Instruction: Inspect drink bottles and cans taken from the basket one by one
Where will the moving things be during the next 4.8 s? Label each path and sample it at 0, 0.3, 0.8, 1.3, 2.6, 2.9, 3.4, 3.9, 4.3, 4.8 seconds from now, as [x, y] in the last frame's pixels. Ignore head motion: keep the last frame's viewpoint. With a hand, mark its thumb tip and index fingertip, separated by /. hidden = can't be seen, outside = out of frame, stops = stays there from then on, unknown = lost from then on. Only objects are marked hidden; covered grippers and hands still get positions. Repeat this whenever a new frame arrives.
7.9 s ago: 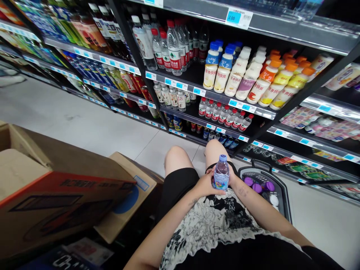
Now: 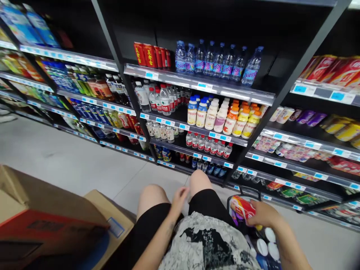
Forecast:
red and yellow can: [243, 208] [198, 220] [186, 194] [189, 196] [199, 194] [201, 196] [200, 190] [198, 189] [196, 189] [195, 192]
left hand: [187, 188]/[188, 193] [192, 203]/[204, 214] [179, 194]/[191, 196] [181, 193]/[194, 200] [196, 210]/[193, 195] [198, 212]/[193, 201] [192, 201]/[193, 195] [191, 199]/[192, 196] [191, 199]/[187, 191] [191, 199]/[188, 189]
right hand: [249, 223]/[248, 212] [210, 229]/[203, 207] [196, 186]/[189, 191] [196, 191]/[194, 203] [209, 182]/[192, 186] [209, 182]/[194, 189] [206, 181]/[193, 187] [203, 182]/[192, 188] [201, 184]/[191, 191] [200, 183]/[189, 193]

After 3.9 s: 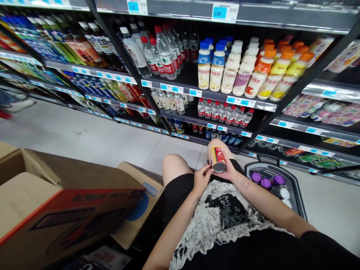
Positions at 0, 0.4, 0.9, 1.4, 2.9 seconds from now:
left hand: [213, 169]/[212, 165] [212, 169]/[206, 161] [212, 169]/[207, 159] [211, 168]/[207, 159] [210, 170]/[211, 161]
right hand: [222, 152]/[212, 158] [220, 154]/[211, 161] [219, 154]/[208, 163] [218, 154]/[208, 162] [215, 162]/[218, 152]

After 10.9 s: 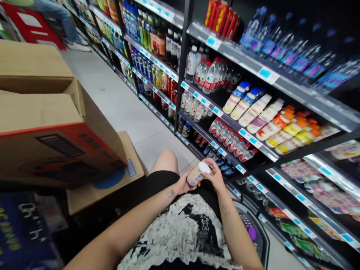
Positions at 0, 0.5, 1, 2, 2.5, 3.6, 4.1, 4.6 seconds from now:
cream cup-shaped can with white lid: [198, 174] [193, 168] [191, 169] [199, 168] [206, 173] [209, 179] stops
left hand: [192, 168]/[201, 177] [186, 164]/[197, 171] [186, 163]/[197, 173] [193, 167]/[195, 170] [199, 180]/[197, 173] [201, 189]/[202, 191] stops
right hand: [203, 174]/[205, 162] [204, 163]/[194, 167] [202, 166]/[193, 167] [209, 163]/[200, 161] [219, 163]/[202, 166] [211, 166]/[206, 171] stops

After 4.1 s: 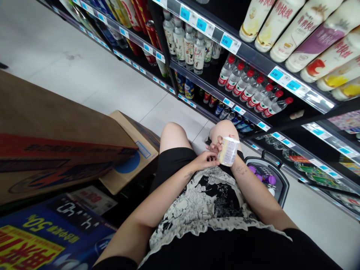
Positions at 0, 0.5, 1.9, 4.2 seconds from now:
cream cup-shaped can with white lid: [228, 151] [228, 151] [218, 138] [237, 137]
left hand: [221, 164]/[220, 163] [221, 163]/[220, 162] [210, 143]/[220, 157] [206, 142]/[207, 150]
right hand: [229, 136]/[223, 143] [229, 135]/[223, 142] [223, 129]/[212, 133] [234, 136]/[247, 127]

